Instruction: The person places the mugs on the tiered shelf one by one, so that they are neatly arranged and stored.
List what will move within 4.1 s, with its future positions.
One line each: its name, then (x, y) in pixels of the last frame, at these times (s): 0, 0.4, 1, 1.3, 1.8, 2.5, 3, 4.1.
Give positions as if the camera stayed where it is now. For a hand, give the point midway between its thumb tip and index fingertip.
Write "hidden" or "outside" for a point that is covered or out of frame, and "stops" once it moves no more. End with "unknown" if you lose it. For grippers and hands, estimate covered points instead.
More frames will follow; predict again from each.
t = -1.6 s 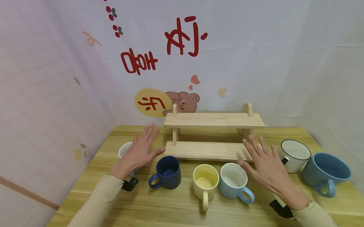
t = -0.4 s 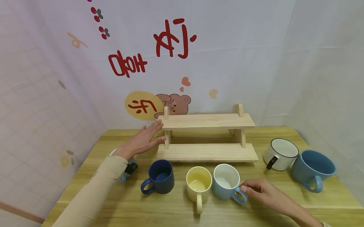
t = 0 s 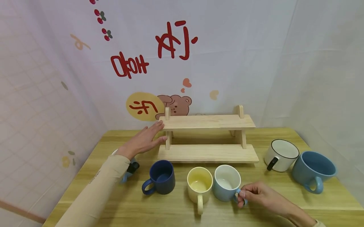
light blue mug with white interior: (227, 183) (232, 171) (242, 133) (239, 123) (234, 114) (231, 112) stops
right hand: (242, 200) (250, 186) (255, 150) (250, 137) (241, 123) (235, 119) (247, 120) (222, 190)

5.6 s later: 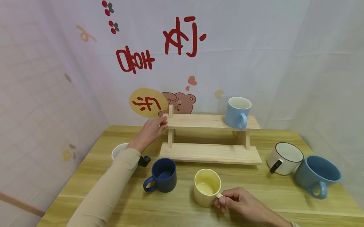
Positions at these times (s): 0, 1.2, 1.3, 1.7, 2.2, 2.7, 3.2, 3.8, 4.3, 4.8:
yellow mug: (207, 187) (219, 133) (219, 130) (219, 118) (215, 112) (215, 110) stops
left hand: (167, 126) (167, 124) (167, 124) (167, 123) (167, 123) (167, 123) (167, 123) (167, 123) (166, 126) (155, 138)
right hand: (220, 206) (228, 149) (228, 146) (223, 132) (216, 121) (212, 117) (212, 116) (218, 121) (228, 151) (239, 166)

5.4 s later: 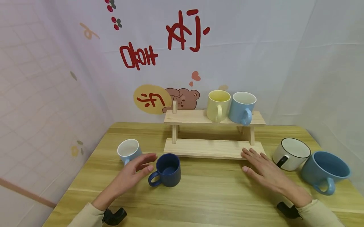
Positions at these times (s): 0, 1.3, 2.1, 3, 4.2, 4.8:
navy blue mug: (169, 170) (173, 168) (178, 148) (185, 125) (191, 106) (193, 107)
left hand: (154, 161) (160, 182) (169, 162) (182, 141) (191, 116) (194, 112)

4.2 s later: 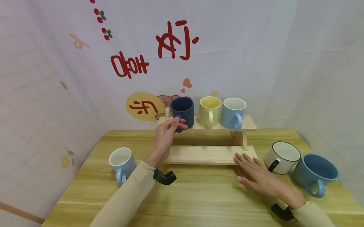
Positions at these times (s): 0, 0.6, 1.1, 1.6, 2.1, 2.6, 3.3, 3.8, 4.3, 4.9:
light blue mug with white interior: (123, 163) (123, 163) (123, 163) (123, 163) (123, 163) (123, 163) (123, 162) (124, 162) (137, 157) (156, 152)
left hand: (182, 122) (185, 118) (180, 121) (158, 143) (126, 158) (106, 171) (124, 176) (120, 176) (129, 176) (149, 170)

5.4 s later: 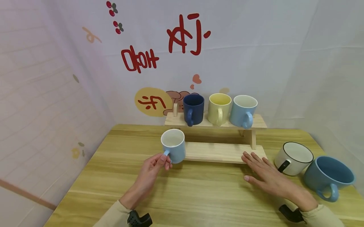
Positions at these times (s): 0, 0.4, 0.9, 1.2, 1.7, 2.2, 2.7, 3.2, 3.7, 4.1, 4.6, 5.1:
light blue mug with white interior: (173, 146) (179, 143) (183, 141) stops
left hand: (168, 161) (175, 157) (183, 155) (185, 155) (181, 154) (167, 152) (170, 150) stops
right hand: (244, 169) (245, 169) (244, 169) (244, 169) (245, 168) (244, 169) (245, 168) (249, 165) (278, 166) (297, 172) (292, 174) (286, 168)

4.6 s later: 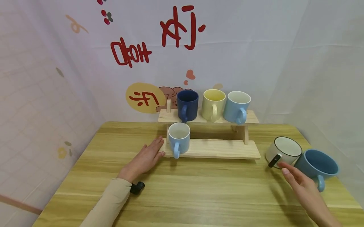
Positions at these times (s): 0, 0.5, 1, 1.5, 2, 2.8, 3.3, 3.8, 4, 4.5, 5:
white mug with black rim and handle: (284, 153) (285, 153) (285, 153) (284, 153) (287, 147) (243, 143) (221, 142) (209, 141) (206, 140) (204, 138) (203, 138)
right hand: (283, 167) (277, 162) (273, 160) (279, 162) (285, 160) (247, 161) (224, 158) (209, 156) (206, 154) (203, 152) (201, 152)

